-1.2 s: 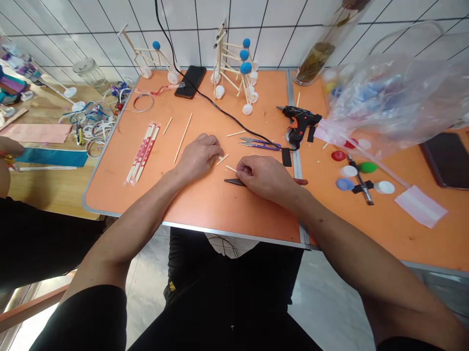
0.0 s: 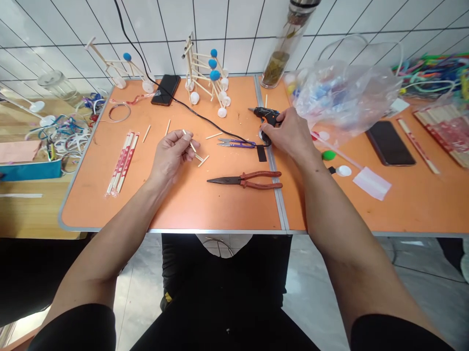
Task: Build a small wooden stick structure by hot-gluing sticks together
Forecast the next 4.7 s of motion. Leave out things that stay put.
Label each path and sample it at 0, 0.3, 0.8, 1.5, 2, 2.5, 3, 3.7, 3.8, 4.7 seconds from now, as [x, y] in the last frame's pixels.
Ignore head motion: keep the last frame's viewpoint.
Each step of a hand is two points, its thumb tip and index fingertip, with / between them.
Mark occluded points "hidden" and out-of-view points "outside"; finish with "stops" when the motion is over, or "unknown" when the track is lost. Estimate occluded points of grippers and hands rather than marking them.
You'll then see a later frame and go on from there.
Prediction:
short wooden stick: [188, 139] [189, 138] [186, 135] [198, 139] [200, 139] stops
black hot glue gun: [270, 117] [269, 116] [272, 89] [260, 100] [247, 117] stops
left hand: [197, 131]/[190, 137] [197, 131]/[194, 136] [194, 127]/[192, 133] [208, 137]/[206, 137] [208, 137]/[208, 138] stops
right hand: [267, 128]/[280, 121] [266, 130]/[276, 117] [271, 115]/[284, 104] [257, 95]/[259, 117] [237, 130]/[241, 131] [239, 130]/[241, 132] stops

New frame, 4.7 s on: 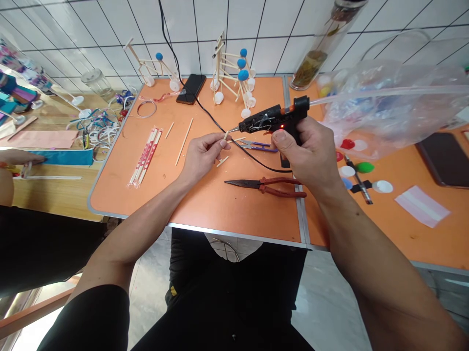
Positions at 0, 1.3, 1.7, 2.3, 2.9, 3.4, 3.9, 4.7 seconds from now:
short wooden stick: [225, 138] [222, 135] [220, 137] [227, 138] [248, 135] [241, 145] [235, 154] [240, 142]
black hot glue gun: [278, 118] hidden [306, 121] [301, 129] stops
H-shaped wooden stick frame: [218, 159] [218, 159] [218, 159] [218, 159] [218, 159] [218, 159] [223, 150] [235, 138]
left hand: [232, 138]/[232, 139] [229, 135]/[227, 138] [229, 135]/[226, 139] [239, 138]/[234, 142] [201, 148]/[202, 143] [194, 148]/[199, 152] [198, 144]/[200, 145] [233, 137]/[228, 142]

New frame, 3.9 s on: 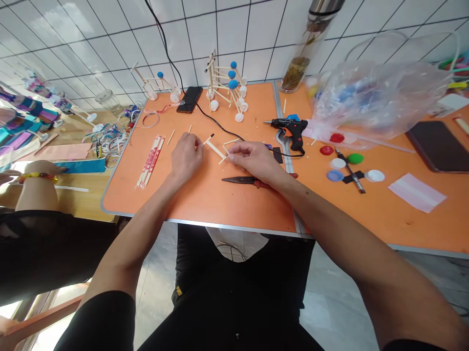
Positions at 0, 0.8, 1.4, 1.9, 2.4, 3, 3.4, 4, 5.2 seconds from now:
short wooden stick: [229, 153] [232, 142] [233, 146] [232, 151] stops
H-shaped wooden stick frame: [215, 149] [222, 136] [207, 126] [206, 132] [206, 134] stops
left hand: [197, 147]/[198, 148] [226, 139]/[222, 143] [220, 125]/[216, 131] [224, 131]/[217, 136] [224, 133]/[218, 136] stops
right hand: [226, 157]/[227, 159] [228, 149]/[230, 150] [235, 151]/[232, 151] [237, 153]/[233, 157] stops

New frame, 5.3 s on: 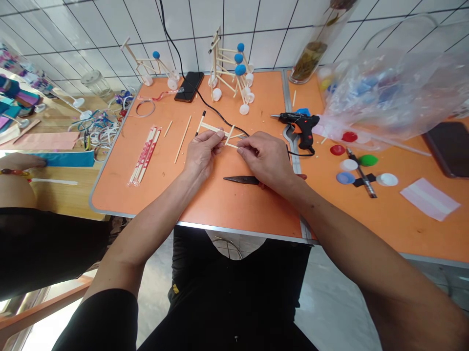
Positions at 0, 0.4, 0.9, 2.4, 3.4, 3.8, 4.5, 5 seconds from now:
right hand: [241, 149]/[237, 153] [240, 149]/[236, 154] [240, 150]/[234, 144] [239, 148]/[232, 147] stops

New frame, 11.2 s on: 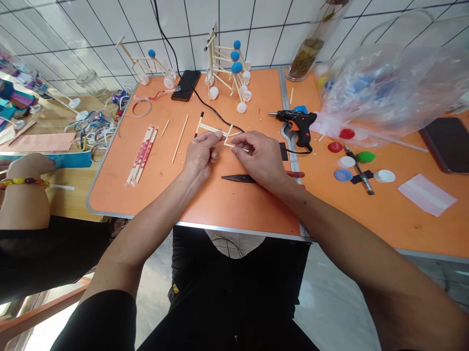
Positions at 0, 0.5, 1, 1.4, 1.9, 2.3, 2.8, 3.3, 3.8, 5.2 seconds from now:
short wooden stick: [232, 146] [232, 146] [233, 146] [232, 147] [232, 147] [232, 147] [232, 147] [232, 147] [233, 148] [240, 154]
H-shaped wooden stick frame: [213, 130] [213, 130] [214, 130] [213, 129] [213, 129] [213, 130] [213, 130] [213, 130] [213, 127] [244, 117]
left hand: [228, 126]/[219, 136] [228, 129]/[220, 137] [226, 130]/[220, 137] [227, 129]/[220, 137] [227, 129]/[219, 137] [229, 128]/[219, 137] [229, 127]/[219, 138] [227, 128]/[218, 138] [228, 125]/[221, 133] [239, 131]/[235, 135]
right hand: [235, 149]/[228, 145] [235, 149]/[228, 145] [234, 149]/[228, 145] [235, 149]/[228, 145] [235, 149]/[228, 145] [235, 149]/[228, 145] [234, 149]/[228, 146] [234, 149]/[228, 146] [237, 140]/[237, 137] [242, 138]/[249, 128]

